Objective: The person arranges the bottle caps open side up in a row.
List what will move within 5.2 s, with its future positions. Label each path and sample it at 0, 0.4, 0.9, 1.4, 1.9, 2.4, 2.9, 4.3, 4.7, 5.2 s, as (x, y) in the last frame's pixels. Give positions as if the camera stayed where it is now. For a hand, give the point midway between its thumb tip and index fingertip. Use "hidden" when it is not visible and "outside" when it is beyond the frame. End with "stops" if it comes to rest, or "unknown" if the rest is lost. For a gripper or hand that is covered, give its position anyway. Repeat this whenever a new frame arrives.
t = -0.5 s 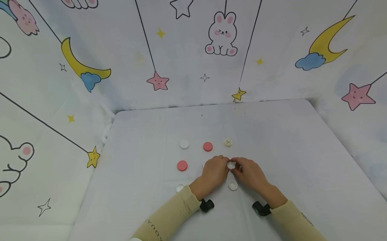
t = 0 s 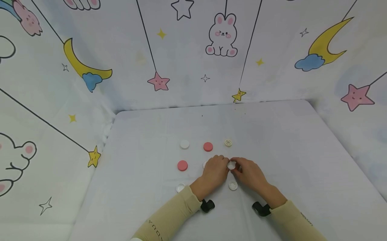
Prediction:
left hand: (229, 166) (228, 164) (217, 160) (209, 164) (206, 165) (207, 165) (207, 165) (209, 160) stops
right hand: (233, 167) (234, 164) (223, 163) (214, 165) (212, 167) (211, 167) (211, 166) (210, 161) stops

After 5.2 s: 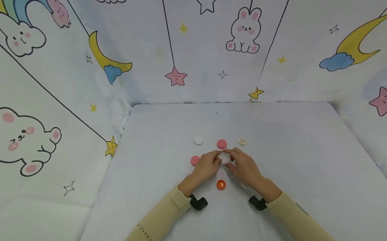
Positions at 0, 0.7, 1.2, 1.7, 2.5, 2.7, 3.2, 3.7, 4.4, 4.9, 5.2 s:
left hand: (223, 157) (222, 162) (222, 164) (221, 164) (221, 164) (219, 162) (207, 160) (196, 159) stops
right hand: (226, 159) (225, 163) (225, 166) (224, 166) (225, 165) (225, 162) (214, 162) (204, 161) (201, 161) stops

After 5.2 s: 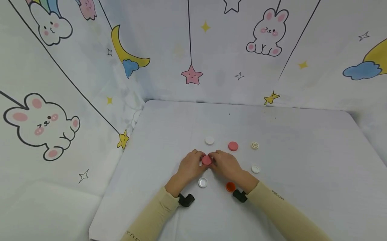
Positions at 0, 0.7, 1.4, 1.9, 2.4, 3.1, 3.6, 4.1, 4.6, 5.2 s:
left hand: (207, 162) (209, 160) (204, 154) (205, 159) (204, 162) (205, 164) (204, 164) (204, 150) (208, 144) (207, 143)
right hand: (211, 162) (211, 160) (208, 159) (210, 159) (206, 162) (208, 166) (209, 163) (214, 153) (217, 144) (215, 142)

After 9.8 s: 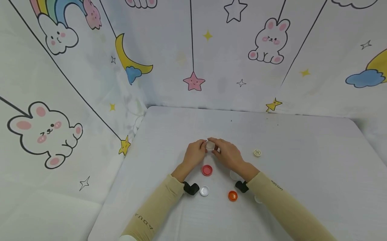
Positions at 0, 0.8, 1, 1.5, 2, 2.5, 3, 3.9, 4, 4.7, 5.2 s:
left hand: (208, 144) (210, 145) (209, 146) (209, 151) (207, 152) (207, 151) (214, 150) (229, 152) (230, 153) (234, 155) (234, 157)
right hand: (212, 146) (213, 146) (212, 146) (212, 151) (211, 152) (211, 153) (218, 151) (238, 152) (239, 153) (241, 156) (240, 156)

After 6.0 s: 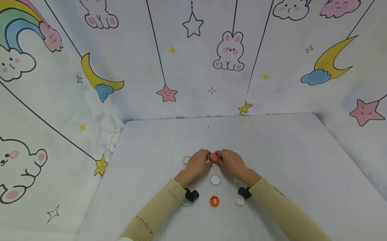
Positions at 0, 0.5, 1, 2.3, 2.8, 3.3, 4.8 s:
left hand: (212, 160) (212, 159) (211, 152) (216, 155) (212, 153) (215, 157) (213, 163)

